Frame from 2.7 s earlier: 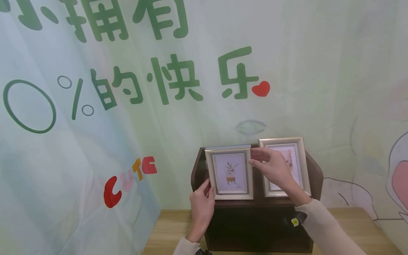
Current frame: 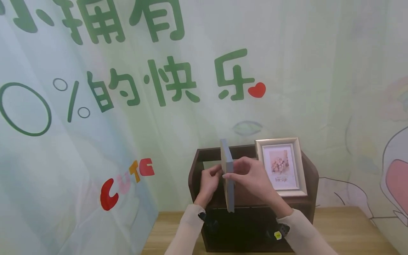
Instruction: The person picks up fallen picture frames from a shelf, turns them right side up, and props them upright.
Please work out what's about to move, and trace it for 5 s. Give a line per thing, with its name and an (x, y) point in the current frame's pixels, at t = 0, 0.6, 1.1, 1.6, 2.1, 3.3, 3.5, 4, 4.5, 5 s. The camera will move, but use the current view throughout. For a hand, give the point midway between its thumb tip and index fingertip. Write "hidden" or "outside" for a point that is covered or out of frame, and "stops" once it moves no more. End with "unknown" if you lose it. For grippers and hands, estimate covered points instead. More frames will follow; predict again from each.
gold picture frame with potted plant print: (228, 175) (225, 175) (225, 175) (225, 175) (225, 175) (225, 176) (224, 176) (229, 176) (237, 179) (241, 180)
left hand: (215, 167) (215, 167) (209, 160) (213, 156) (217, 159) (218, 159) (218, 159) (226, 158) (239, 159) (245, 159)
right hand: (220, 170) (217, 172) (217, 171) (217, 171) (217, 172) (222, 177) (222, 174) (226, 174) (236, 176) (241, 178)

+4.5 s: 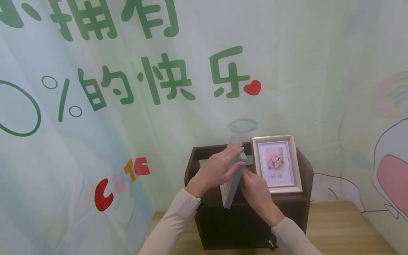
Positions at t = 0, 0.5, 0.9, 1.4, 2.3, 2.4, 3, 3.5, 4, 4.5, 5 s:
gold picture frame with potted plant print: (233, 177) (237, 177) (236, 177) (235, 173) (235, 172) (235, 171) (235, 172) (236, 172) (235, 171) (230, 171) (227, 171)
left hand: (235, 157) (241, 157) (241, 157) (231, 148) (216, 159) (216, 159) (216, 163) (213, 165) (209, 169) (204, 175) (201, 179)
right hand: (232, 174) (237, 176) (235, 176) (239, 172) (242, 159) (241, 159) (241, 161) (244, 156) (245, 149) (242, 146) (238, 145)

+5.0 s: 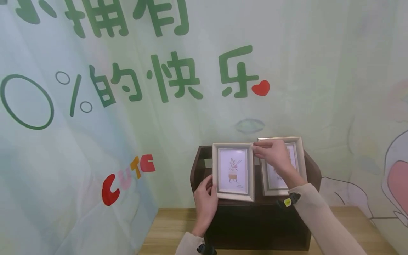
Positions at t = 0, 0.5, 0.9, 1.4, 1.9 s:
left hand: (207, 178) (204, 180) (204, 181) (204, 181) (195, 180)
right hand: (245, 145) (241, 144) (241, 143) (241, 143) (253, 149)

